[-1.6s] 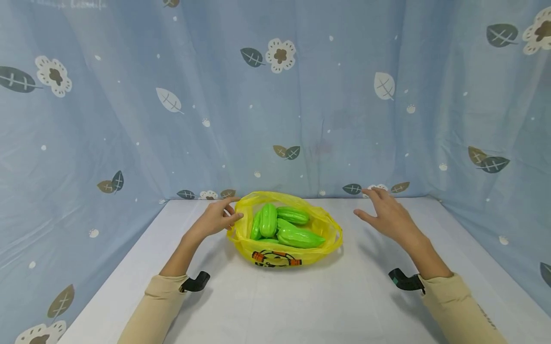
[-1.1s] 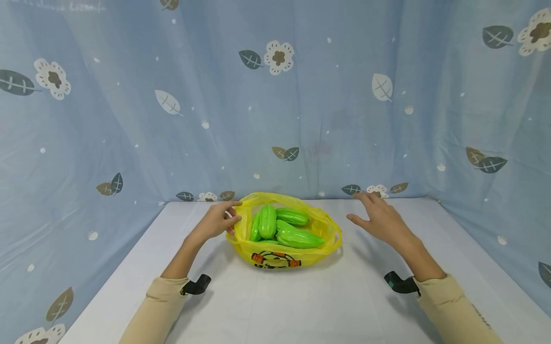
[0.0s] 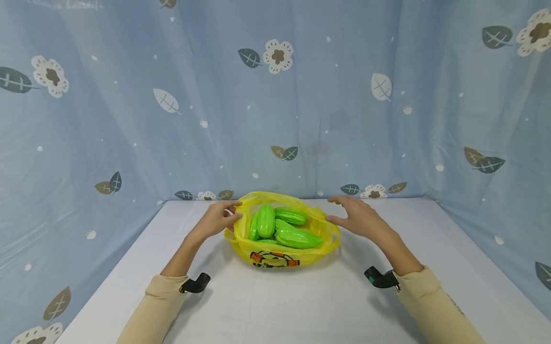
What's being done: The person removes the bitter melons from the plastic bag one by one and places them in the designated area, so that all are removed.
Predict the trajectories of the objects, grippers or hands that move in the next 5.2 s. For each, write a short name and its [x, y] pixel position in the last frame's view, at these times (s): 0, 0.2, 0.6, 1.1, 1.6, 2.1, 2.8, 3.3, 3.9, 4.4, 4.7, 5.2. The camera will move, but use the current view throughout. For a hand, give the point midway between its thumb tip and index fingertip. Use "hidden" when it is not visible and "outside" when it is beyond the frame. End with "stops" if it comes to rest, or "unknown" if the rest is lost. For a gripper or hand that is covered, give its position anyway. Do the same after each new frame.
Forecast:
green bitter melon: [298, 238] [298, 238] [298, 238] [298, 238] [298, 238] [298, 238] [297, 239] [297, 239] [296, 238] [295, 233] [294, 229] [300, 220]
right hand: [326, 211] [321, 213] [316, 216] [312, 222] [306, 230] [300, 235] [296, 240] [296, 240] [296, 238] [295, 233] [295, 230] [300, 223]

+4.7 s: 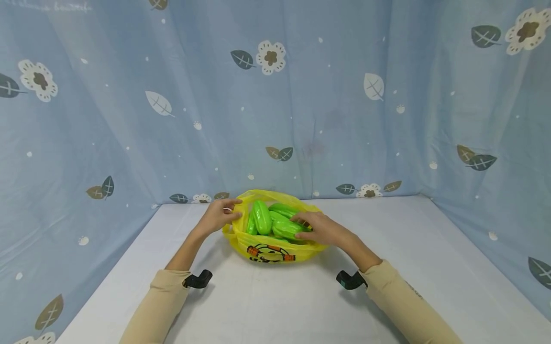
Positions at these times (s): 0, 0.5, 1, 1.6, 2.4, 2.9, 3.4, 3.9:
green bitter melon: [290, 229] [295, 221] [310, 207] [327, 199] [338, 198] [341, 202] [342, 204] [341, 210]
right hand: [290, 231] [296, 224] [311, 208] [327, 199] [340, 196] [342, 199] [344, 203] [343, 207]

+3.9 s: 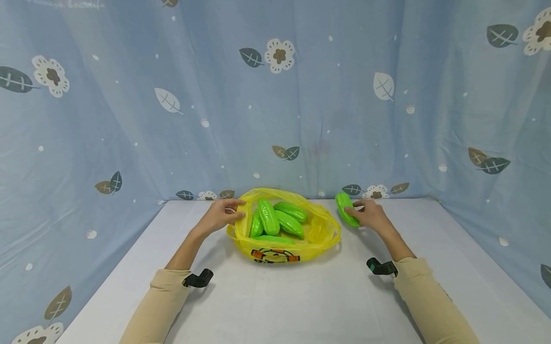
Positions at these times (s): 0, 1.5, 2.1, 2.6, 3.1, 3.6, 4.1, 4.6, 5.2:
right hand: [349, 208] [346, 208] [345, 207] [344, 210] [344, 210] [347, 207] [348, 201] [346, 197] [341, 195]

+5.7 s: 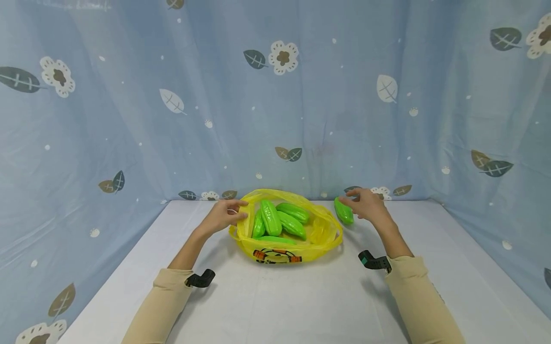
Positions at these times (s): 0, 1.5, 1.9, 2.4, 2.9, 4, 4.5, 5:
right hand: [343, 198] [339, 203] [337, 203] [331, 205] [323, 207] [306, 208] [296, 210] [287, 210]

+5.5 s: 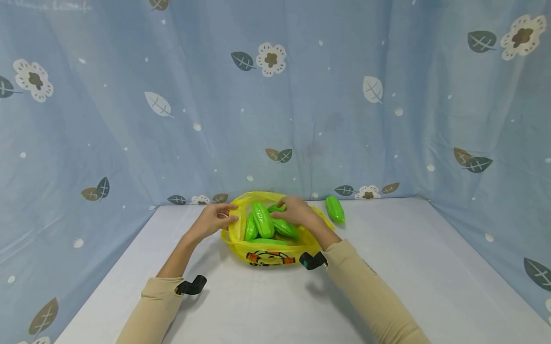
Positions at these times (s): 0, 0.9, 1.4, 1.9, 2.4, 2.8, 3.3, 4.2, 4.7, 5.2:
green bitter melon: [263, 220] [263, 220] [261, 220] [261, 220] [261, 221] [261, 221] [263, 221] [267, 220] [270, 220] [276, 220]
right hand: [272, 213] [261, 216] [258, 217] [258, 218] [258, 217] [257, 218] [259, 217] [263, 215] [268, 217] [274, 216]

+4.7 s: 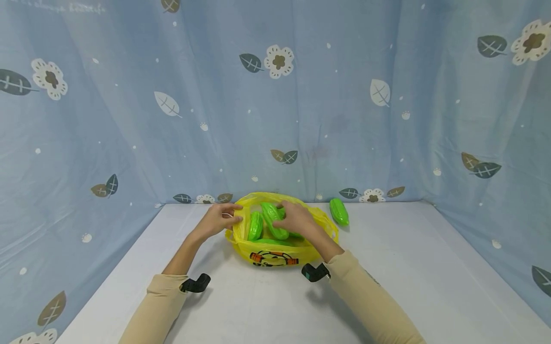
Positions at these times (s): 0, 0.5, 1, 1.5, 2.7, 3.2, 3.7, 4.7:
green bitter melon: [275, 221] [280, 221] [283, 220] [287, 217] [303, 214] [307, 211] [315, 209] [334, 202]
right hand: [272, 217] [278, 217] [281, 216] [286, 213] [303, 209] [308, 207] [316, 205] [337, 197]

